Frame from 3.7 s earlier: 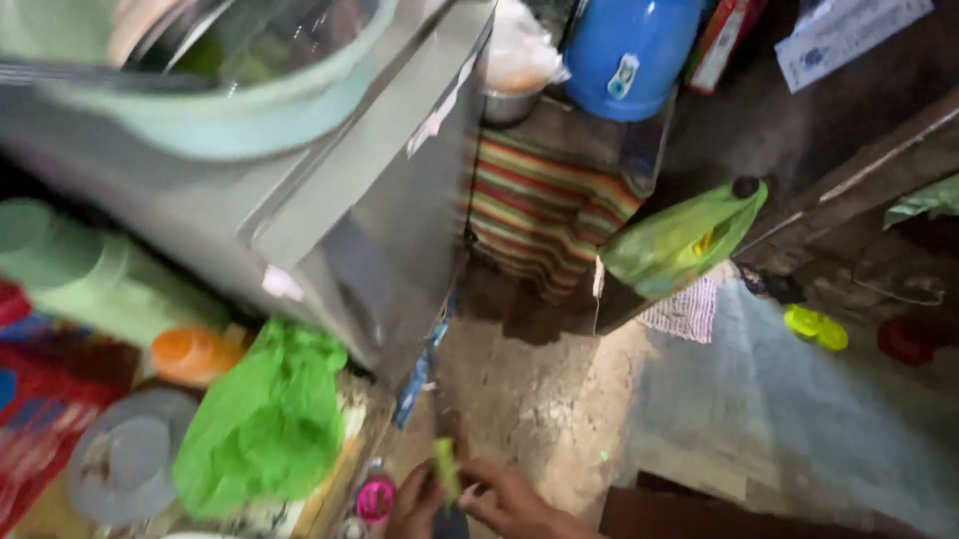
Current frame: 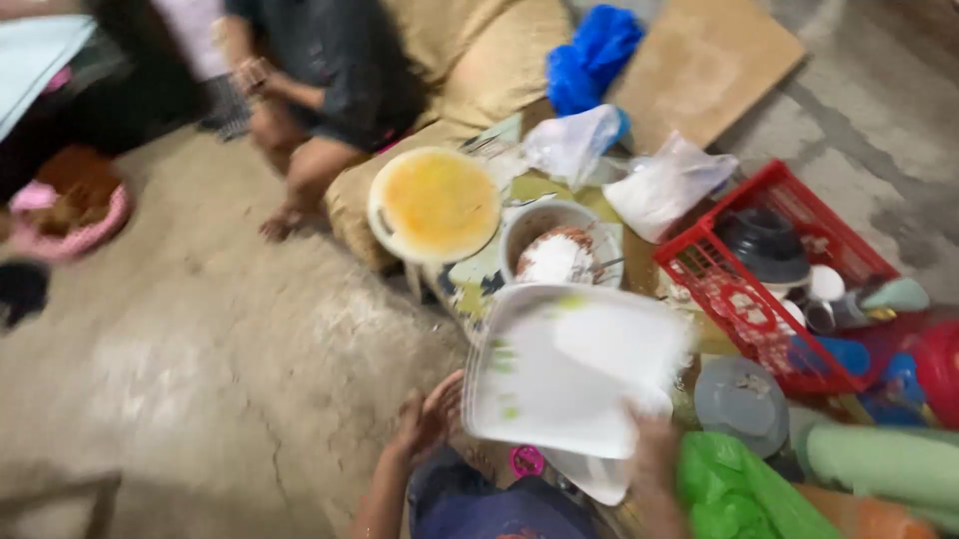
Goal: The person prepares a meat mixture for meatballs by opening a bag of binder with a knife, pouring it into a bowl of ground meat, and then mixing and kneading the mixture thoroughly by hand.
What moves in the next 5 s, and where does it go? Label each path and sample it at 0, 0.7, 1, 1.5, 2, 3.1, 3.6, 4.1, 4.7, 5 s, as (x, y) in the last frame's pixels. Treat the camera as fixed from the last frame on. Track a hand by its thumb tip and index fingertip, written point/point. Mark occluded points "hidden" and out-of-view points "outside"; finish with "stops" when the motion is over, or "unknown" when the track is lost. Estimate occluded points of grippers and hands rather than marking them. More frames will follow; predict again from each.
white square plate with green leaves: (574, 368) (420, 336) (467, 322) (492, 323) (533, 375) (412, 221) (418, 210) stops
white square plate with blue flower: (593, 473) (593, 473) (604, 464) (579, 458) (571, 473) hidden hidden hidden hidden hidden
grey bowl of ground meat and flour: (557, 250) (563, 215) (572, 199) (572, 199) (572, 199) (572, 199) (572, 199) (569, 207) (559, 284) (561, 311)
left hand: (428, 388)/(464, 378) (367, 308)/(368, 316) (420, 300)/(417, 302) (444, 290)/(438, 297) (479, 333)/(486, 332) (354, 220)/(359, 209) (425, 195)/(423, 184) (518, 201)/(521, 186) (524, 317)/(507, 299) (556, 381)/(551, 368)
right hand: (628, 403)/(636, 405) (567, 260)/(553, 259) (595, 326)/(584, 324) (569, 450)/(567, 456) (486, 423)/(497, 416) (500, 362)/(497, 365) (508, 419)/(509, 427) (523, 462)/(521, 470) (625, 395)/(628, 390) (645, 375)/(646, 371)

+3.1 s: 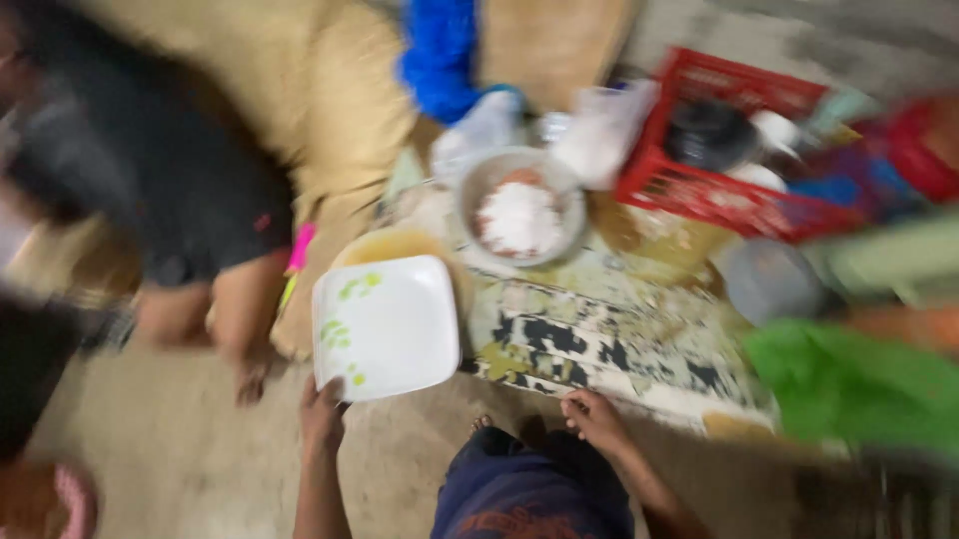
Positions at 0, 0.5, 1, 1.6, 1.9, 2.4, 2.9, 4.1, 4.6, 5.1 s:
grey bowl of ground meat and flour: (518, 210) (518, 210) (517, 215) (560, 293) (579, 316) stops
left hand: (341, 380)/(335, 362) (384, 302)/(371, 290) (471, 247)/(462, 228) (558, 353)/(528, 342) (628, 393)/(614, 381) (544, 409)/(546, 402) (463, 411)/(468, 403) (504, 374)/(506, 367) (505, 393)/(506, 386) (496, 356)/(496, 350)
right hand: (565, 403)/(562, 405) (608, 449)/(609, 447) (648, 476)/(644, 475) (689, 358)/(682, 346) (693, 330)/(689, 321) (580, 325)/(592, 293) (542, 317)/(546, 290) (525, 314)/(516, 295) (544, 285)/(546, 255) (555, 340)/(541, 318)

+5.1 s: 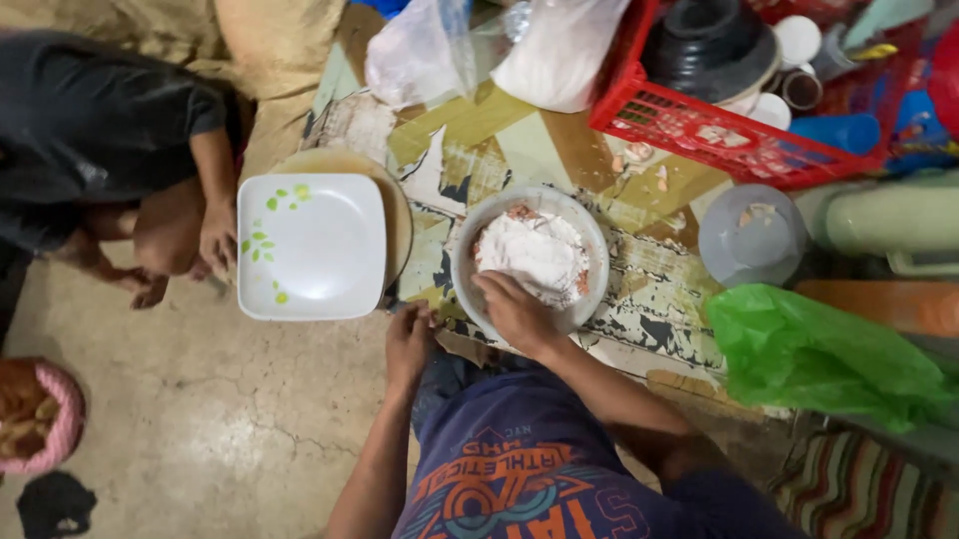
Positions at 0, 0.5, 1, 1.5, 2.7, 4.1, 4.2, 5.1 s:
metal spoon: hidden (535, 210) (512, 234) (485, 250) (482, 255) (463, 262) (462, 262) (472, 261)
left hand: (426, 313)/(430, 305) (547, 213)/(537, 197) (528, 228)/(530, 222) (479, 259)/(483, 254) (474, 267)/(478, 258) (454, 280)/(456, 270) (452, 281)/(453, 271) (461, 278)/(464, 269)
right hand: (494, 298)/(480, 273) (524, 305)/(531, 273) (563, 274)/(562, 249) (529, 287)/(528, 262) (531, 325)/(510, 267) (508, 276)/(510, 264) (506, 275)/(506, 260) (514, 322)/(491, 282)

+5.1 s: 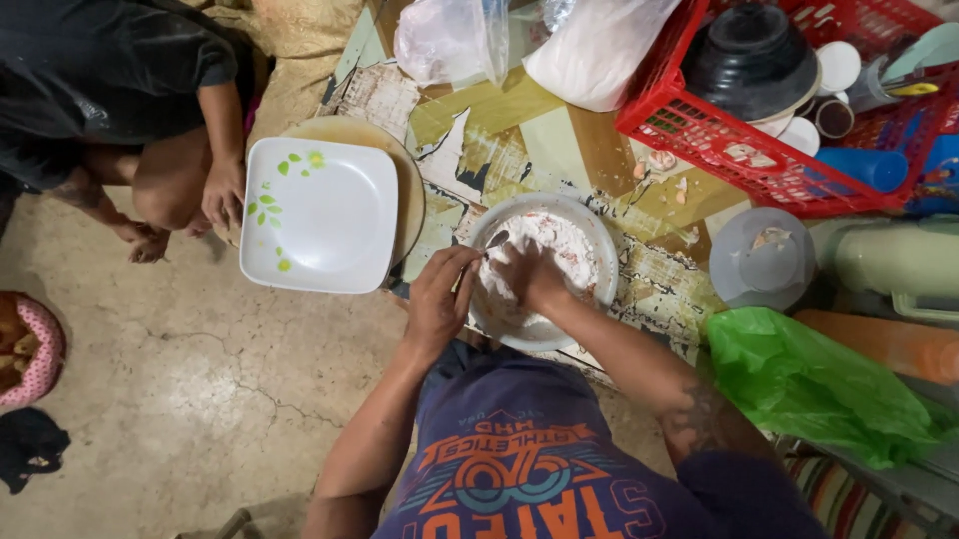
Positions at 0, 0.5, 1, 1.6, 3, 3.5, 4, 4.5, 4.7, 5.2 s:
metal spoon: (489, 247) (484, 263) (489, 255) (491, 254) (487, 259) (474, 256) (474, 256) (465, 244) (467, 240) (480, 244)
left hand: (477, 263)/(481, 254) (472, 272)/(476, 264) (479, 268)/(483, 260) (479, 268)/(482, 260) (479, 267)/(483, 256) (476, 258)/(478, 249) (476, 262)/(476, 252) (447, 258)/(454, 249) (447, 256)/(453, 246) (459, 257)/(467, 251)
right hand: (516, 312)/(497, 269) (509, 265)/(512, 249) (571, 307)/(547, 272) (545, 268)/(535, 273) (538, 300)/(530, 280) (547, 294)/(538, 249) (540, 262)/(530, 250) (532, 293)/(524, 250) (506, 290)/(499, 270) (505, 259)/(509, 269)

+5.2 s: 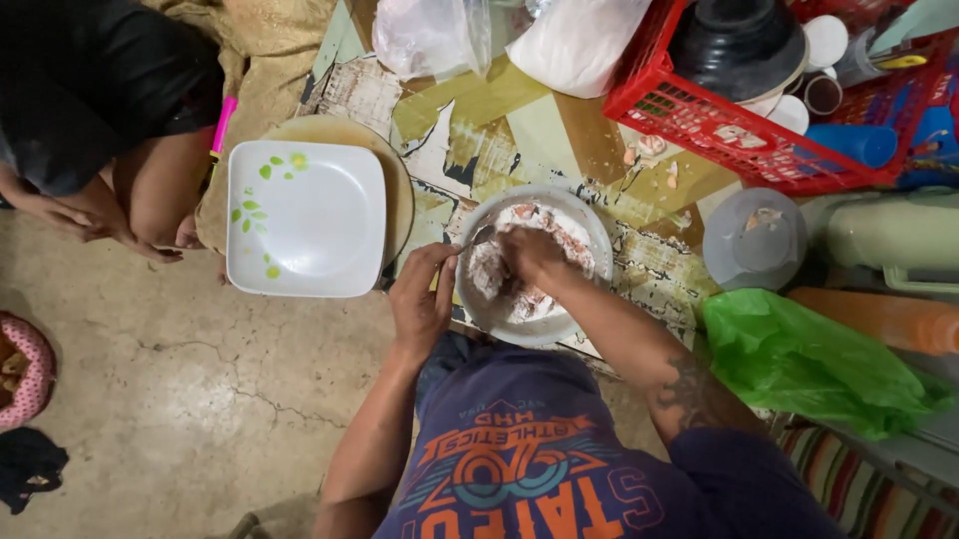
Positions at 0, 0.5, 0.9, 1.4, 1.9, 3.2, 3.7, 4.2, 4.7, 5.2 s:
grey bowl of ground meat and flour: (532, 265) (532, 265) (532, 265) (558, 264) (562, 261) (557, 267) (565, 274) (580, 283) (579, 272) (581, 267)
metal spoon: (474, 241) (473, 241) (472, 244) (471, 242) (407, 213) (401, 245) stops
left hand: (452, 256)/(461, 249) (450, 255)/(459, 249) (450, 258)/(456, 251) (439, 257)/(446, 248) (382, 260)/(383, 258) (468, 281)/(461, 264) (505, 311)/(505, 306) (504, 293)/(494, 263) (500, 286)/(500, 261) (501, 283)/(501, 260)
right hand: (499, 252)/(503, 262) (515, 274)/(504, 250) (512, 294)/(504, 297) (560, 296)/(546, 286) (567, 294)/(545, 276) (549, 306)/(543, 288) (555, 307)/(556, 288) (590, 295)/(607, 274) (574, 234)/(579, 224) (516, 278)/(514, 274)

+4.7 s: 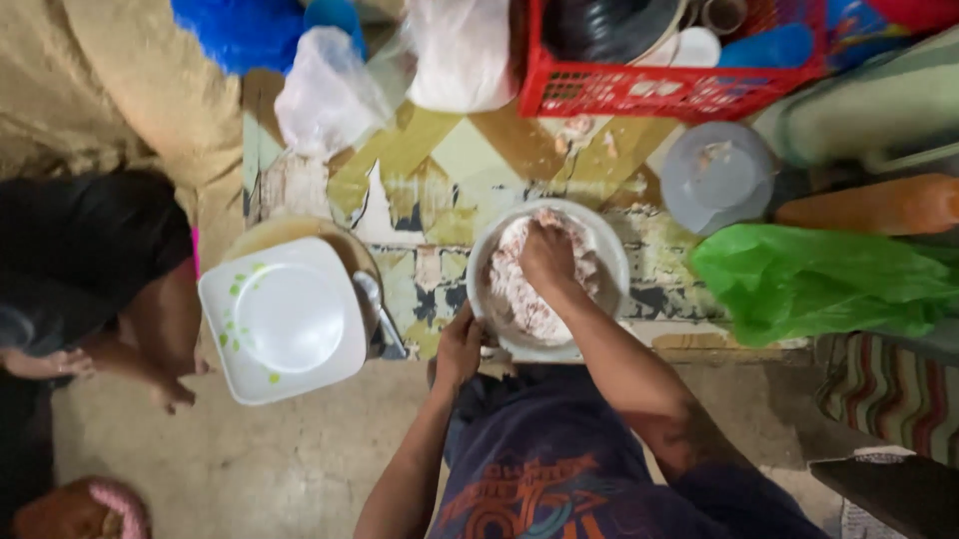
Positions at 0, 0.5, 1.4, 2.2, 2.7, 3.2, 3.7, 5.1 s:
grey bowl of ground meat and flour: (547, 279) (544, 275) (542, 284) (534, 294) (534, 292) (534, 286) (528, 300) (499, 308)
left hand: (476, 320)/(470, 295) (474, 319)/(469, 295) (473, 322)/(467, 301) (466, 333)/(452, 299) (462, 324)/(452, 290) (463, 318)/(453, 290) (452, 306)/(450, 278) (422, 312)/(427, 287)
right hand: (531, 243)/(534, 230) (486, 309)/(485, 304) (530, 280)/(512, 270) (566, 281)/(567, 276) (476, 269)/(506, 254) (548, 318)/(528, 305) (530, 302)/(524, 291) (526, 319)/(514, 320)

